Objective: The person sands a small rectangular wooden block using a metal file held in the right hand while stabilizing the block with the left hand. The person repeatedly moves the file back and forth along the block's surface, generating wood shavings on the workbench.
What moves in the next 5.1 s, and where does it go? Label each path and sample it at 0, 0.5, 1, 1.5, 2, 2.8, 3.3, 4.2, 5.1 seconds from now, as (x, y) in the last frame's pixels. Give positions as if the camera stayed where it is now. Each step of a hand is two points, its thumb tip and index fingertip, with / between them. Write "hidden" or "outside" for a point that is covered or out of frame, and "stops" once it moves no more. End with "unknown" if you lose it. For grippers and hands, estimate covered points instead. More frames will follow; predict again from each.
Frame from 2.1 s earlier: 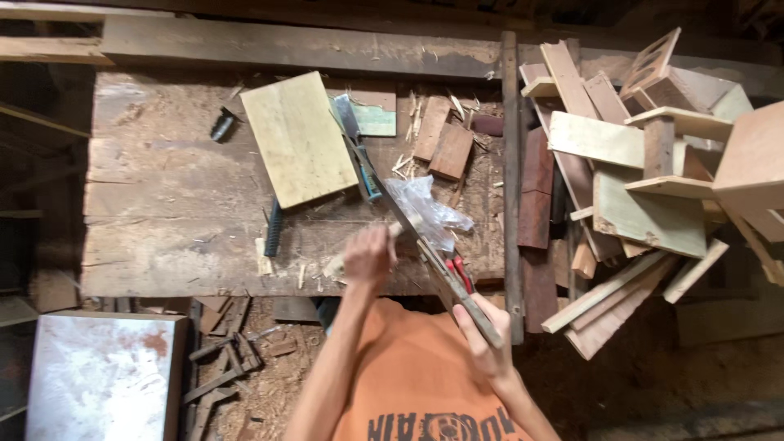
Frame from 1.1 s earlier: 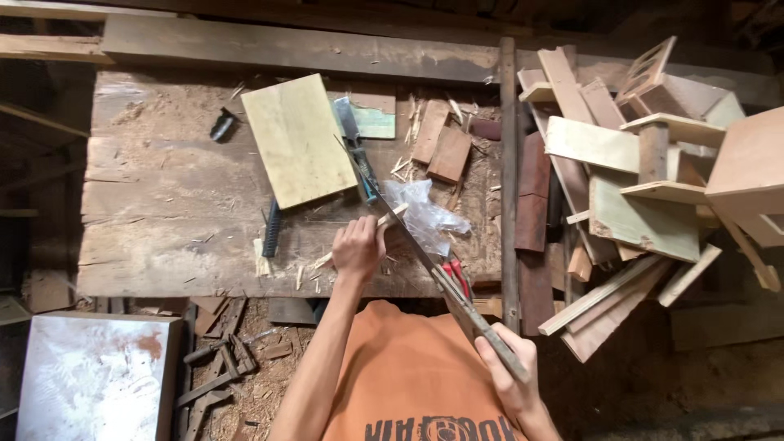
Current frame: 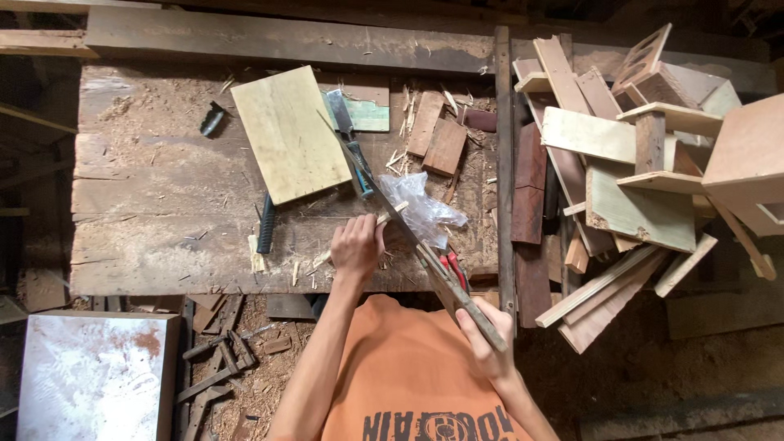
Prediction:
hand saw with wooden handle: (414, 239) (423, 257) (428, 260) (420, 252) (429, 257) (420, 247) (410, 235) (422, 257) (427, 256)
right hand: (470, 323)/(473, 335) (469, 325)/(470, 335) (469, 319)/(473, 335) (470, 322)/(473, 336) (485, 335)/(488, 344) (479, 326)/(484, 343) (469, 321)/(472, 332) (474, 336)/(473, 344) (472, 323)/(472, 332)

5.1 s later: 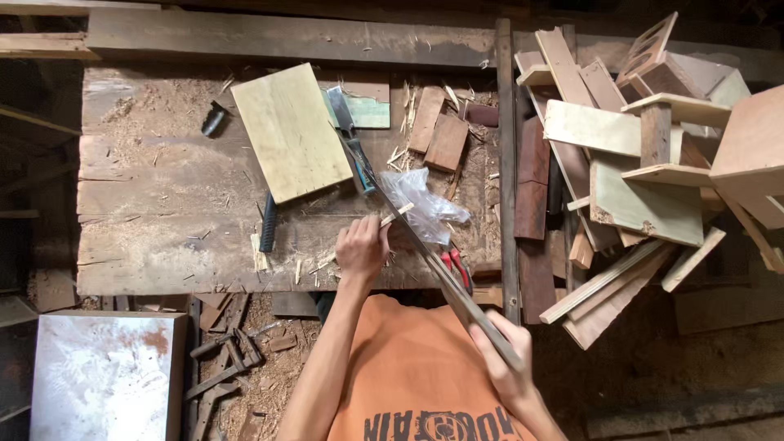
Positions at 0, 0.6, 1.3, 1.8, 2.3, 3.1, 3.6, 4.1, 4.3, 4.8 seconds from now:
hand saw with wooden handle: (425, 252) (419, 245) (419, 249) (411, 236) (413, 237) (408, 233) (420, 244) (425, 259) (415, 234) (418, 244)
small thin pale wooden block: (365, 235) (367, 237) (369, 242) (352, 221) (361, 233) (363, 236) (362, 228) (358, 227) (369, 236) (363, 224)
left hand: (385, 222)/(376, 222) (383, 222)/(377, 224) (380, 234)/(380, 240) (377, 212)/(369, 217) (382, 221)/(374, 220) (383, 222)/(376, 223) (383, 215)/(374, 218) (378, 213)/(372, 216) (386, 232)/(385, 231) (382, 213)/(374, 214)

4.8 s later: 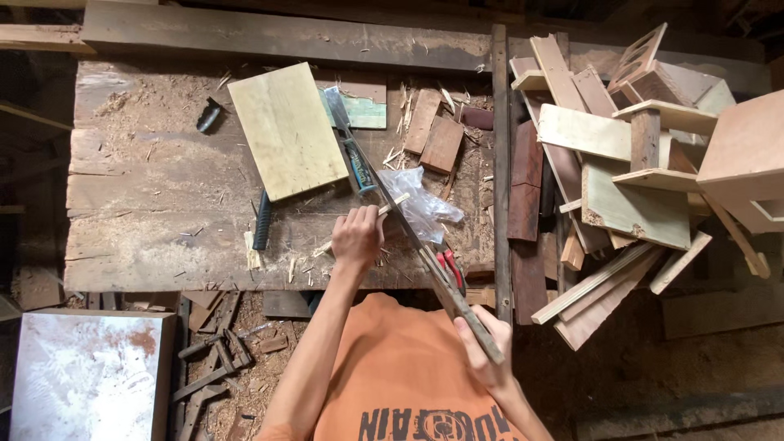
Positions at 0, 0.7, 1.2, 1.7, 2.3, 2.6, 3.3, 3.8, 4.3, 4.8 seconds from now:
hand saw with wooden handle: (416, 245) (419, 245) (415, 248) (402, 229) (387, 231) (383, 226) (412, 269) (407, 261) (403, 246) (396, 239)
small thin pale wooden block: (361, 225) (362, 228) (359, 228) (345, 243) (346, 239) (346, 238) (345, 238) (347, 243) (354, 243) (356, 246)
left hand: (380, 215)/(372, 216) (382, 214)/(373, 219) (381, 218)/(372, 222) (371, 229)/(358, 227) (371, 229)/(357, 230) (368, 224)/(357, 232) (369, 223)/(357, 226) (368, 230)/(361, 235) (372, 229)/(364, 238) (370, 232)/(368, 235)
right hand: (467, 323)/(467, 331) (469, 325)/(468, 331) (464, 327)/(467, 333) (476, 305)/(461, 313) (451, 302)/(445, 318) (451, 299)/(432, 308) (475, 336)/(473, 351) (469, 326)/(461, 339) (464, 322)/(455, 333) (461, 320)/(460, 334)

